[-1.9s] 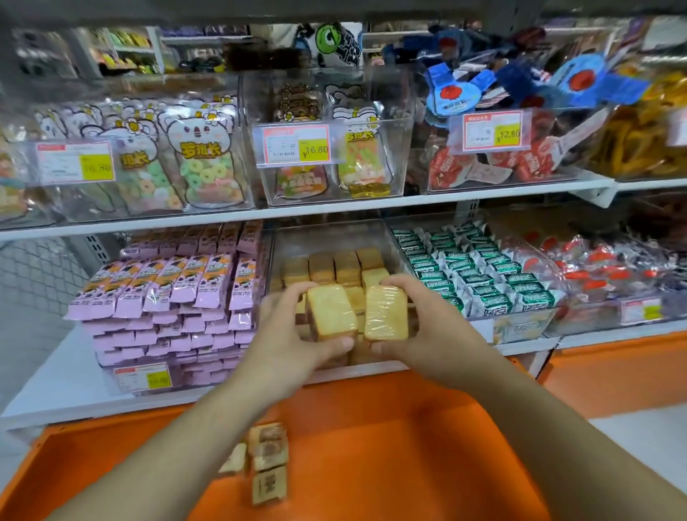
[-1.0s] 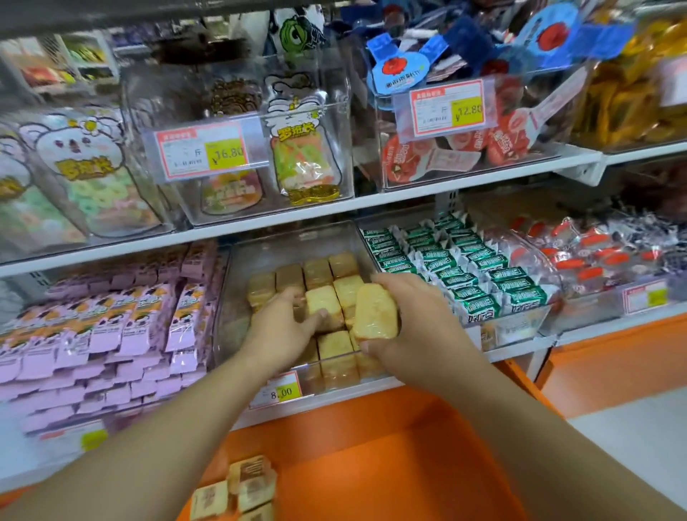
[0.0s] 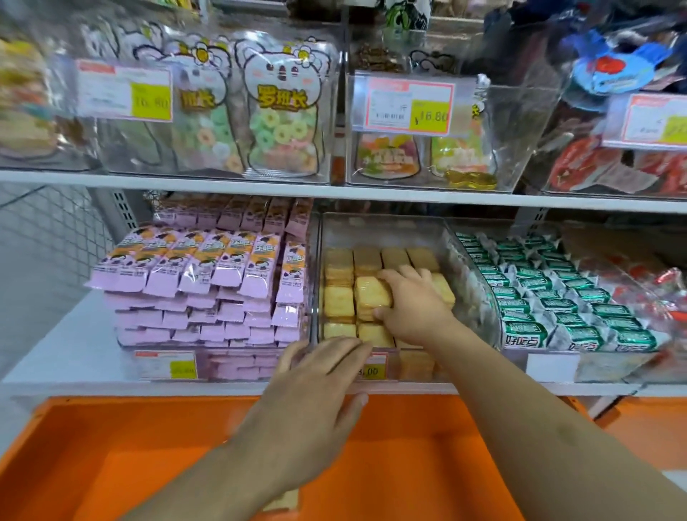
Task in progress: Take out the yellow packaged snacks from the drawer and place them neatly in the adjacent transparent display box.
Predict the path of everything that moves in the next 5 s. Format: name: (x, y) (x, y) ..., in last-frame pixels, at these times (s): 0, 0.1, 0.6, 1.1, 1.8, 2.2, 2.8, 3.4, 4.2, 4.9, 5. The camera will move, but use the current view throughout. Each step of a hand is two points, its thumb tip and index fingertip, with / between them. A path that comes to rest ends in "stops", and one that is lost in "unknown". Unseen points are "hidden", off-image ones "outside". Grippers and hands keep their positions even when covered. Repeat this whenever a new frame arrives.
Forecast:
yellow packaged snack: (242, 456) (242, 456) (242, 456) (242, 456) (242, 456) (242, 456) (236, 491) (310, 460) (300, 410) (313, 402) (315, 396)
yellow packaged snack: (281, 438) (281, 438) (281, 438) (281, 438) (281, 438) (281, 438) (295, 467) (368, 425) (377, 395) (380, 395) (381, 381)
left hand: (371, 389)/(377, 331) (372, 388)/(377, 332) (371, 385)/(376, 332) (364, 402)/(371, 337) (236, 500)/(246, 461) (241, 495)/(241, 438) (233, 513)/(234, 459) outside/(304, 457) (336, 406)/(341, 393) (355, 397)/(351, 401) (343, 388)/(354, 400)
right hand: (371, 309)/(378, 271) (376, 308)/(379, 270) (361, 312)/(365, 281) (374, 313)/(379, 280) outside/(304, 461) (281, 491)/(275, 429) (293, 486)/(296, 455) (347, 494)/(360, 418) (358, 458)/(372, 374) (364, 465)/(378, 338) (366, 450)/(380, 344)

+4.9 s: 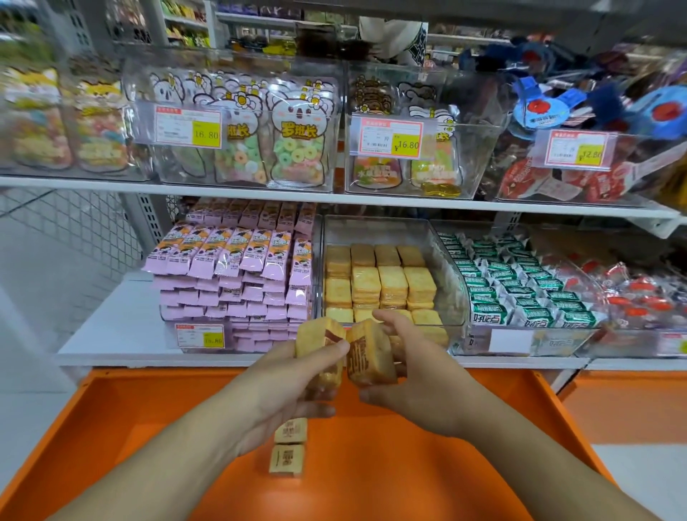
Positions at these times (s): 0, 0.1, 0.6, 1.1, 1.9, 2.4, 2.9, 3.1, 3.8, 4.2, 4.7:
yellow packaged snack: (320, 353) (322, 350) (308, 347) (311, 347) (332, 322) (365, 282) (343, 305) stops
yellow packaged snack: (370, 352) (371, 343) (362, 277) (339, 286) (340, 276) stops
left hand: (351, 347)/(349, 355) (342, 341)/(350, 354) (318, 351)/(315, 350) (319, 351)/(311, 348) (338, 335)/(325, 319) (342, 354)/(340, 302) (337, 366)/(338, 305) (336, 371)/(338, 308) (321, 390)/(328, 341) (268, 470)/(281, 435) (280, 479)/(287, 441)
right hand: (358, 398)/(369, 309) (359, 389)/(370, 313) (344, 299)/(361, 253) (328, 303)/(339, 259) (341, 281)/(340, 287) (369, 288)/(375, 268) (345, 305)/(343, 285) (350, 305)/(344, 280) (347, 317)/(338, 318) (329, 465)/(312, 426) (324, 475)/(298, 431)

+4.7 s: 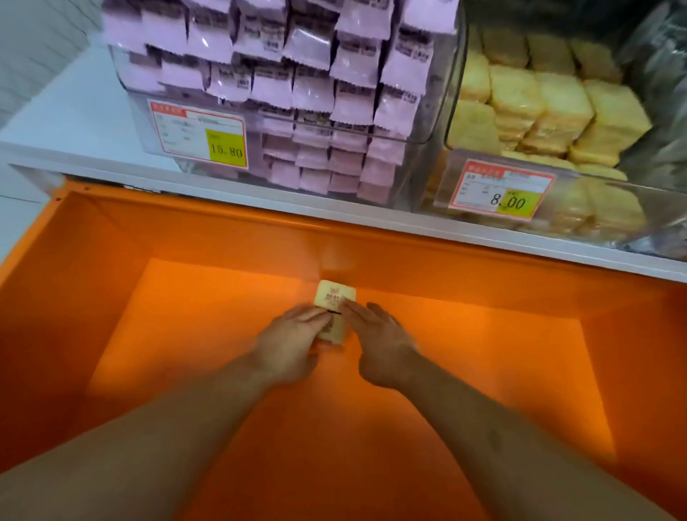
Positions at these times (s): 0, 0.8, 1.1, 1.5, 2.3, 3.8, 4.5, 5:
yellow packaged snack: (335, 297) (392, 345) (508, 324) outside (634, 126) (601, 136) stops
yellow packaged snack: (332, 329) (346, 340) (410, 331) (519, 230) (583, 100) (538, 131) stops
left hand: (318, 349)/(329, 309) (354, 370)/(344, 337) (442, 352)/(413, 307) (563, 306)/(574, 222) (620, 97)/(619, 31) (583, 163)/(525, 154) (532, 140)/(536, 81) (523, 118)/(529, 66)
right hand: (370, 354)/(343, 302) (394, 351)/(388, 313) (481, 311)/(470, 289) (662, 264)/(645, 213) (638, 109)/(677, 76) (626, 162)/(585, 155) (585, 142)/(567, 84) (580, 129)/(568, 75)

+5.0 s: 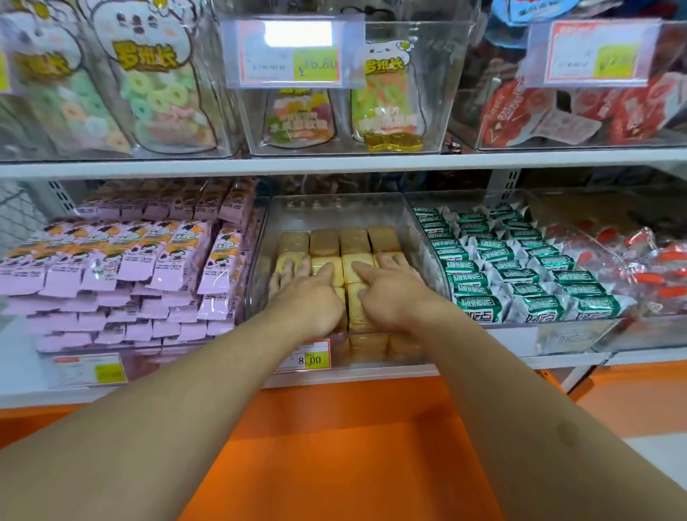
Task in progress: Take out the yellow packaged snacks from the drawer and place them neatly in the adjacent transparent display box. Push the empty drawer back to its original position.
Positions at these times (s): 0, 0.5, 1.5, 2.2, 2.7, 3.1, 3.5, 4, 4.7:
left hand: (325, 295)/(328, 260) (321, 315)/(329, 274) (56, 306)/(55, 226) (65, 308)/(53, 232) (38, 281)/(49, 225) (48, 292)/(57, 235) (39, 367)/(57, 295) outside outside
right hand: (366, 291)/(357, 258) (358, 294)/(350, 264) (141, 341)/(105, 231) (138, 341)/(96, 236) (124, 297)/(120, 221) (120, 292)/(128, 224) (160, 362)/(185, 280) outside outside

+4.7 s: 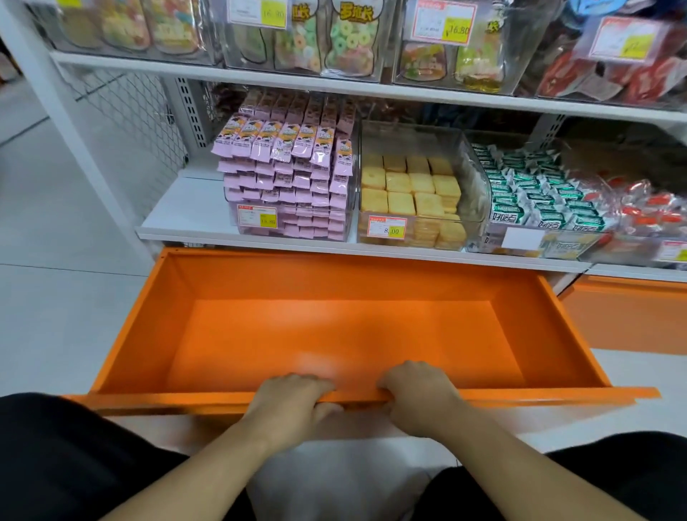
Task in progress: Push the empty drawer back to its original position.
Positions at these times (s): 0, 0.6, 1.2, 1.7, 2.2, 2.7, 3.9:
orange drawer: (352, 338) (352, 338) (356, 320) (355, 302) (356, 302) (357, 292) (359, 280)
left hand: (344, 402)/(336, 385) (339, 404)/(324, 397) (344, 355)/(329, 352) (341, 319)/(334, 299) (315, 346)/(301, 312) (315, 330)/(301, 291) (320, 288)/(308, 256)
right hand: (398, 402)/(392, 399) (392, 405)/(391, 402) (382, 356)/(386, 360) (396, 331)/(381, 301) (423, 364)/(430, 333) (411, 349)/(428, 302) (397, 299)/(421, 266)

